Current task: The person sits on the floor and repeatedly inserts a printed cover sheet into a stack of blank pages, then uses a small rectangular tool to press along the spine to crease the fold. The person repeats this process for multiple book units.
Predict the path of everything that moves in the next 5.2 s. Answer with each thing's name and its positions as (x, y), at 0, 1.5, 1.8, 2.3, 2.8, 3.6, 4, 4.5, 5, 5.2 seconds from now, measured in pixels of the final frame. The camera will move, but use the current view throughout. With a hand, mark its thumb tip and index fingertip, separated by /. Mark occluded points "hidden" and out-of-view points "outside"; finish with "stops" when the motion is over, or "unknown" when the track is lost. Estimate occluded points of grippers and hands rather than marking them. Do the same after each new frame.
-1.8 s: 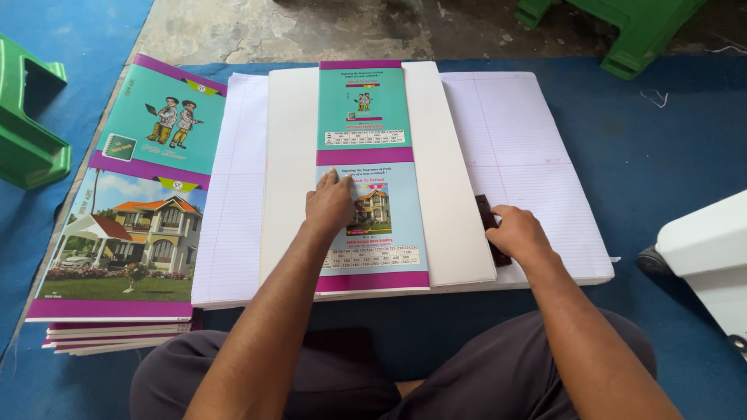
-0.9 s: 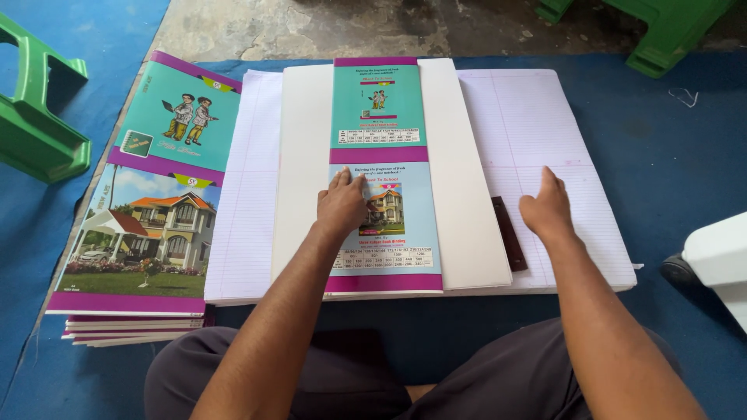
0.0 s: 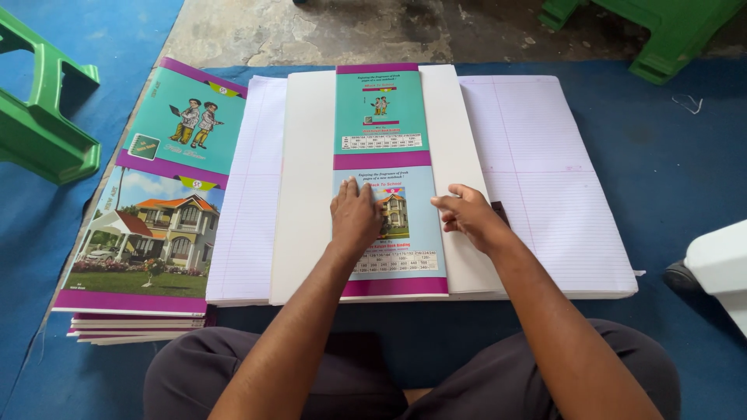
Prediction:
printed notebook cover sheet with white back: (386, 178) (385, 173) (379, 154) (319, 161) (270, 154) (187, 165) (187, 173) stops
left hand: (379, 202)/(366, 182) (437, 193)/(400, 169) (414, 167)/(402, 170) (308, 153)/(306, 133) (221, 172)/(218, 132) (135, 186)/(124, 148) (154, 198)/(130, 166) (298, 208)/(279, 186) (326, 220)/(303, 198) (327, 220)/(304, 199)
right hand: (432, 197)/(448, 188) (453, 163)/(429, 179) (439, 179)/(431, 189) (435, 194)/(442, 185) (444, 198)/(449, 185) (456, 204)/(461, 189) (458, 204)/(462, 190) (485, 206)/(498, 185) (487, 210)/(515, 190) (487, 209)/(513, 189)

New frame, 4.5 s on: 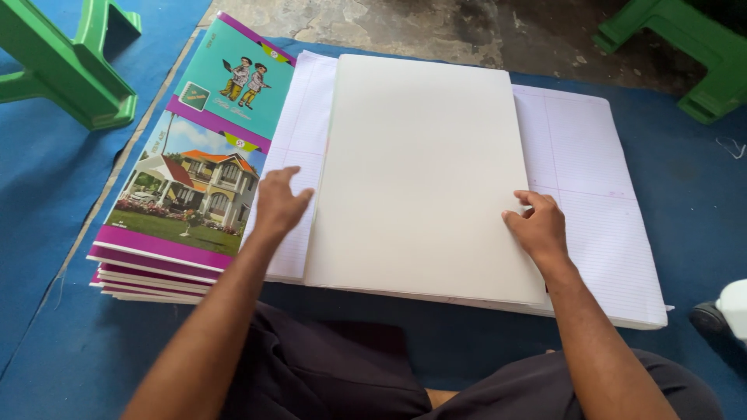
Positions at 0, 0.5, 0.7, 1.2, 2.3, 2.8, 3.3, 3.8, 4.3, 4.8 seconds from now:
printed notebook cover sheet with white back: (425, 173) (425, 173) (422, 173) (423, 174) (429, 174) (432, 175) (430, 173) (434, 172) (431, 168) (448, 175)
left hand: (314, 191)/(298, 166) (342, 206)/(321, 181) (343, 207)/(321, 182) (342, 206)/(315, 181) (337, 195)/(311, 180) (319, 191)/(307, 181) (315, 202)/(313, 183) (313, 204)/(321, 185) (316, 180)/(319, 185) (345, 193)/(339, 175)
right hand: (503, 215)/(518, 196) (503, 219)/(533, 203) (504, 219)/(531, 202) (500, 213)/(538, 199) (515, 208)/(528, 195) (526, 203)/(541, 185) (522, 198)/(538, 182) (535, 194)/(545, 184) (536, 201)/(541, 187) (567, 175)/(556, 168)

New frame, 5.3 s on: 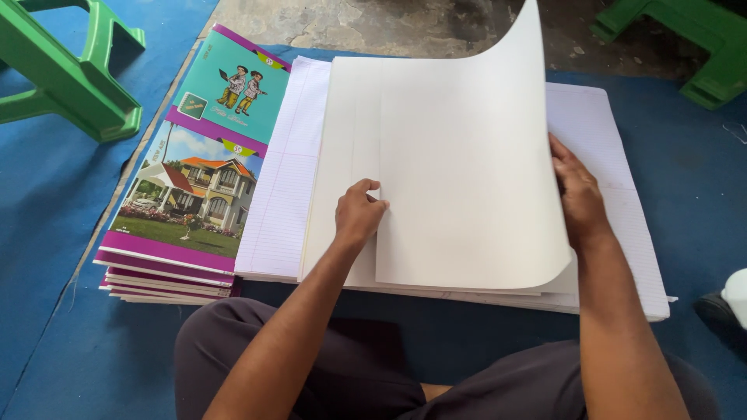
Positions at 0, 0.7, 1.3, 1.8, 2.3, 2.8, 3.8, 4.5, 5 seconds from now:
printed notebook cover sheet with white back: (469, 177) (461, 170) (445, 147) (434, 152) (439, 154) (440, 156) stops
left hand: (384, 203)/(375, 186) (373, 201)/(366, 182) (378, 205)/(379, 184) (408, 198)/(377, 187) (411, 202)/(390, 197) (397, 194)/(386, 190) (387, 192)/(385, 188) stops
right hand: (557, 156)/(539, 136) (471, 188)/(469, 162) (424, 196)/(427, 171) (418, 196)/(415, 175) (445, 162)/(459, 127) (448, 165)/(462, 134) (440, 171)/(456, 140) stops

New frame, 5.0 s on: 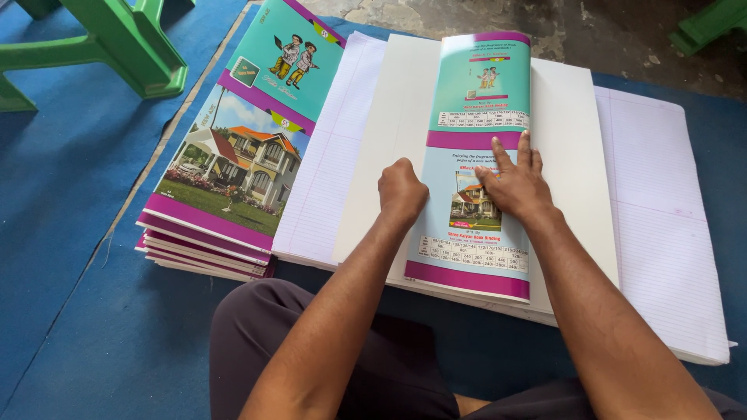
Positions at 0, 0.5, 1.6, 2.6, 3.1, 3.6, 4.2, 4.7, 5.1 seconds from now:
small dark rectangular creasing tool: hidden hidden hidden hidden (600, 298) (592, 279) (601, 259) (574, 183) (500, 190)
printed notebook cover sheet with white back: (476, 159) (477, 159) (473, 167) (470, 166) (461, 163) (451, 162) (454, 161) (457, 164) (459, 165)
left hand: (419, 188)/(411, 180) (415, 182)/(415, 175) (446, 224)/(457, 156) (439, 223)/(459, 171) (429, 221)/(448, 167) (418, 223)/(438, 167) (422, 221)/(441, 166) (424, 217)/(443, 167) (427, 220)/(447, 172)
right hand: (475, 169)/(493, 141) (476, 170)/(495, 143) (480, 168)/(496, 136) (556, 182)/(564, 161) (599, 253)/(609, 243) (588, 274)/(599, 269) (602, 256)/(608, 239) (577, 190)/(573, 164) (520, 203)/(497, 188)

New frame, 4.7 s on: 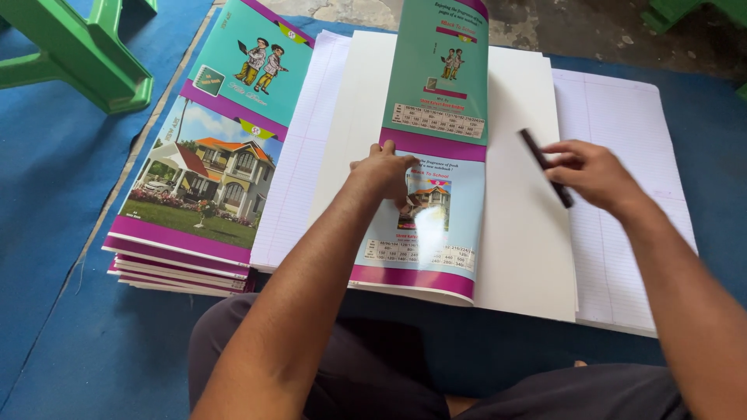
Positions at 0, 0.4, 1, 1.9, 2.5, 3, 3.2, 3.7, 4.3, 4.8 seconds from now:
small dark rectangular creasing tool: (546, 168) (475, 180) (483, 143) (499, 78) (498, 79) (484, 116) (480, 131) (470, 175) (463, 235) (457, 278)
printed notebook cover sheet with white back: (431, 156) (433, 158) (435, 166) (441, 188) (439, 185) (437, 175) (436, 169) (432, 164) stops
left hand: (402, 212)/(418, 160) (405, 214)/(422, 165) (407, 227)/(425, 172) (409, 252)/(424, 192) (408, 247)/(424, 192) (409, 234)/(426, 177) (409, 229)/(425, 172) (409, 220)/(423, 162) stops
right hand: (549, 175)/(545, 149) (494, 191)/(472, 178) (498, 154)/(483, 150) (501, 83)/(501, 86) (518, 97)/(502, 77) (502, 129)/(488, 113) (494, 143)/(482, 128) (490, 184)/(470, 168) (483, 237)/(467, 232) (497, 291)/(466, 269)

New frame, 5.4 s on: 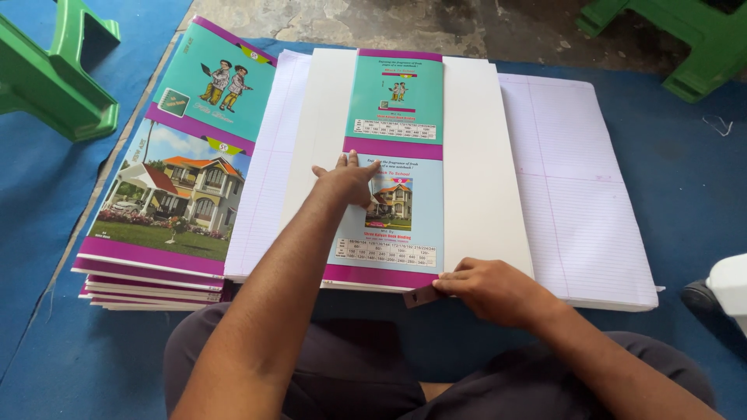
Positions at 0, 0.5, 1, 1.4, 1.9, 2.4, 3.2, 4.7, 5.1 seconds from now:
small dark rectangular creasing tool: (426, 295) (518, 191) (558, 233) (560, 205) (560, 205) (560, 205) (560, 205) (560, 205) hidden
printed notebook cover sheet with white back: (392, 165) (390, 164) (390, 164) (389, 164) (391, 163) (384, 157) (306, 124) (189, 147) (188, 145)
left hand: (372, 213)/(381, 159) (378, 197)/(377, 175) (451, 221)/(415, 187) (447, 219)/(417, 182) (445, 215)/(416, 174) (422, 187)/(424, 184) (297, 115)/(296, 113) (166, 171)/(157, 148) (308, 183)/(298, 168)
right hand: (459, 295)/(436, 281) (528, 214)/(526, 193) (553, 236)/(561, 223) (511, 211)/(521, 216) (501, 220)/(518, 212) (502, 217)/(516, 209) (505, 218)/(519, 211) (504, 218)/(523, 210) (505, 216)/(533, 205)

